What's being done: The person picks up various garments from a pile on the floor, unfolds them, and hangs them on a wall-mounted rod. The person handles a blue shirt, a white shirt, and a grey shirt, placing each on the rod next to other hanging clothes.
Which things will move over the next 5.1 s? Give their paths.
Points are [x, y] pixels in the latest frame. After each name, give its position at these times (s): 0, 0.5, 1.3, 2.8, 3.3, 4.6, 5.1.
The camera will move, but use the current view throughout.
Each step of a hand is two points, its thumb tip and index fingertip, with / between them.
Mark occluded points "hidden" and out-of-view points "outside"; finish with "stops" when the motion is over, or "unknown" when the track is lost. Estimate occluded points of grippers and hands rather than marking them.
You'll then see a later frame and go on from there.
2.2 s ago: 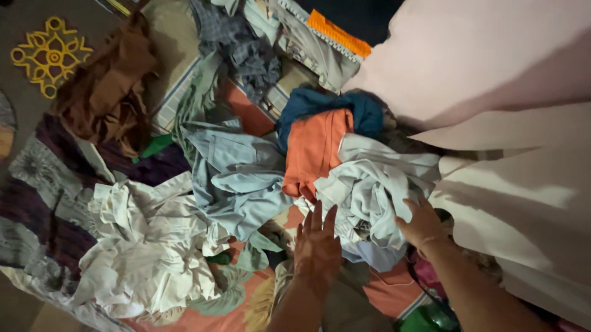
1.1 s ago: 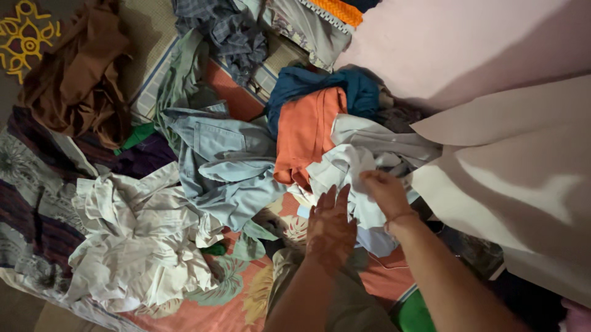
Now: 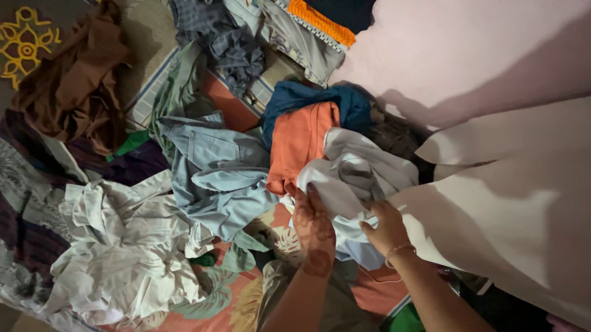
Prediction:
light grey shirt: [351, 178] [333, 172] [331, 174] [326, 193] [333, 188] [277, 177] [278, 177]
left hand: [313, 193]/[306, 182] [339, 198]/[284, 199] [313, 211]/[313, 213] [290, 239]/[306, 249] [286, 207]/[294, 202] [300, 185]/[305, 179] [291, 191]/[271, 193]
right hand: [363, 221]/[368, 207] [348, 211]/[348, 209] [335, 214]/[337, 202] [334, 173]/[341, 162] [358, 163]/[365, 157] [314, 187]/[304, 173] [310, 200]/[300, 186]

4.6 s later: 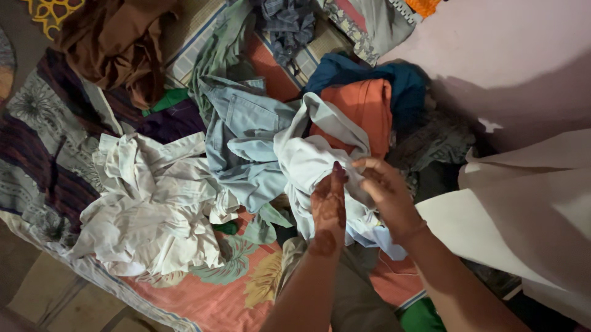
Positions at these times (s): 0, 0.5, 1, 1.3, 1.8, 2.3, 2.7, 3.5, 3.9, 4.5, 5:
light grey shirt: [319, 166] [319, 166] [323, 163] [329, 177] [323, 169] [309, 183] [487, 172] hidden hidden hidden hidden
left hand: [340, 178]/[344, 172] [329, 182]/[307, 181] [316, 169]/[296, 160] [298, 174]/[287, 174] [342, 178]/[337, 158] [353, 205]/[320, 147] [398, 204]/[339, 119] unknown
right hand: [363, 183]/[355, 167] [358, 195]/[350, 180] [351, 205]/[345, 185] [361, 187]/[366, 171] [360, 195]/[367, 171] [459, 223]/[501, 158] unknown

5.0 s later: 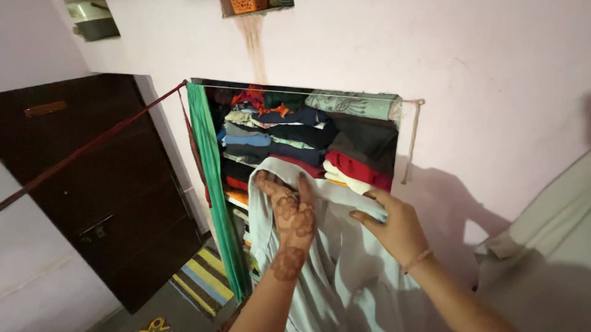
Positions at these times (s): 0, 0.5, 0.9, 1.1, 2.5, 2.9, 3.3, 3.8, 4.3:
light grey shirt: [332, 263] [337, 275] [341, 276] [342, 267] outside outside outside outside outside
left hand: [300, 187]/[272, 172] [302, 183]/[271, 169] [314, 162]/[283, 148] [312, 142]/[290, 131] [578, 256]/[590, 218] outside/[519, 329] outside/[522, 255] [484, 163]/[525, 166] outside
right hand: [357, 215]/[366, 196] [390, 249]/[396, 232] [399, 324]/[396, 306] [419, 331]/[410, 317] outside/[542, 195] outside outside outside outside

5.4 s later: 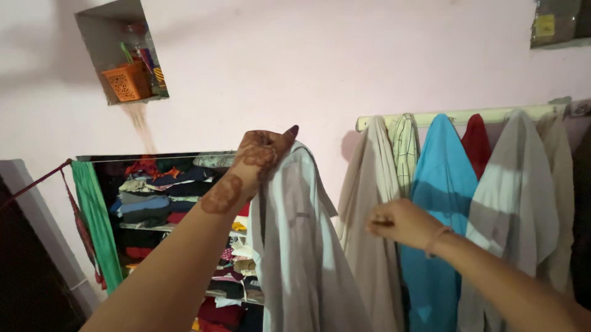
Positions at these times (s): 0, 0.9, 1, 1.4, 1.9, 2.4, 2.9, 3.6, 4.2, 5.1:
light grey shirt: [305, 254] [346, 241] [356, 239] [389, 241] [414, 246] [410, 251] [423, 247] [458, 255] [492, 252] [463, 239]
left hand: [292, 136]/[279, 155] [343, 129]/[328, 150] [353, 128]/[338, 143] [376, 127]/[358, 135] [422, 143]/[408, 145] [407, 127]/[415, 140] [436, 144]/[425, 163] [442, 150]/[449, 145] [427, 219]/[418, 202] [374, 183]/[392, 192]
right hand: [368, 232]/[374, 234] [403, 186]/[394, 197] [416, 180]/[400, 191] [449, 210]/[441, 211] [495, 280]/[484, 263] [500, 244]/[483, 228] [451, 139]/[427, 159] [456, 146]/[435, 162] [486, 120]/[474, 146] [515, 96]/[505, 127]

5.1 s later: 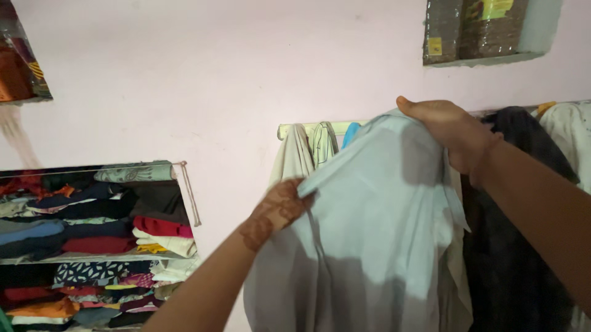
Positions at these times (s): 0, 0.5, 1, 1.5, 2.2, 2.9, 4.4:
light grey shirt: [369, 231] [383, 237] [378, 238] [384, 239] [387, 246] [390, 240] [419, 221]
left hand: [293, 184]/[308, 192] [302, 228]/[297, 223] [267, 242]/[252, 235] [186, 312]/[174, 298] [290, 186]/[286, 190] [367, 149]/[376, 142] [412, 176]/[402, 183]
right hand: [401, 102]/[395, 129] [394, 109]/[393, 132] [410, 104]/[405, 125] [405, 109]/[403, 131] [359, 135]/[364, 149] [382, 148]/[385, 159] [434, 181]/[431, 178]

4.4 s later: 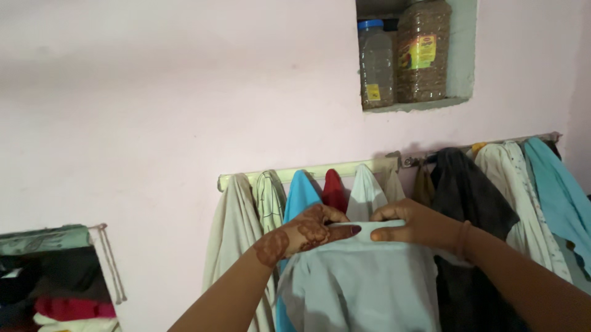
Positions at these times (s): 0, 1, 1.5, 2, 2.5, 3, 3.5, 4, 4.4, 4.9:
light grey shirt: [365, 281] [415, 207] [409, 202] [411, 215] [416, 234] [414, 248] [419, 261] [419, 267] [415, 262] [406, 272]
left hand: [352, 230]/[345, 236] [380, 143]/[387, 140] [376, 141]/[375, 141] [373, 152]/[374, 154] [377, 168]/[378, 171] [382, 198]/[383, 190] [373, 252]/[383, 246] [373, 261]/[379, 259] [377, 290]/[381, 287] [367, 313]/[367, 303]
right hand: [375, 235]/[374, 230] [409, 145]/[412, 142] [394, 143]/[395, 140] [394, 158]/[391, 155] [392, 167]/[389, 164] [407, 181]/[405, 182] [416, 224]/[412, 216] [434, 245]/[428, 248] [425, 271]/[445, 255] [443, 303]/[434, 306]

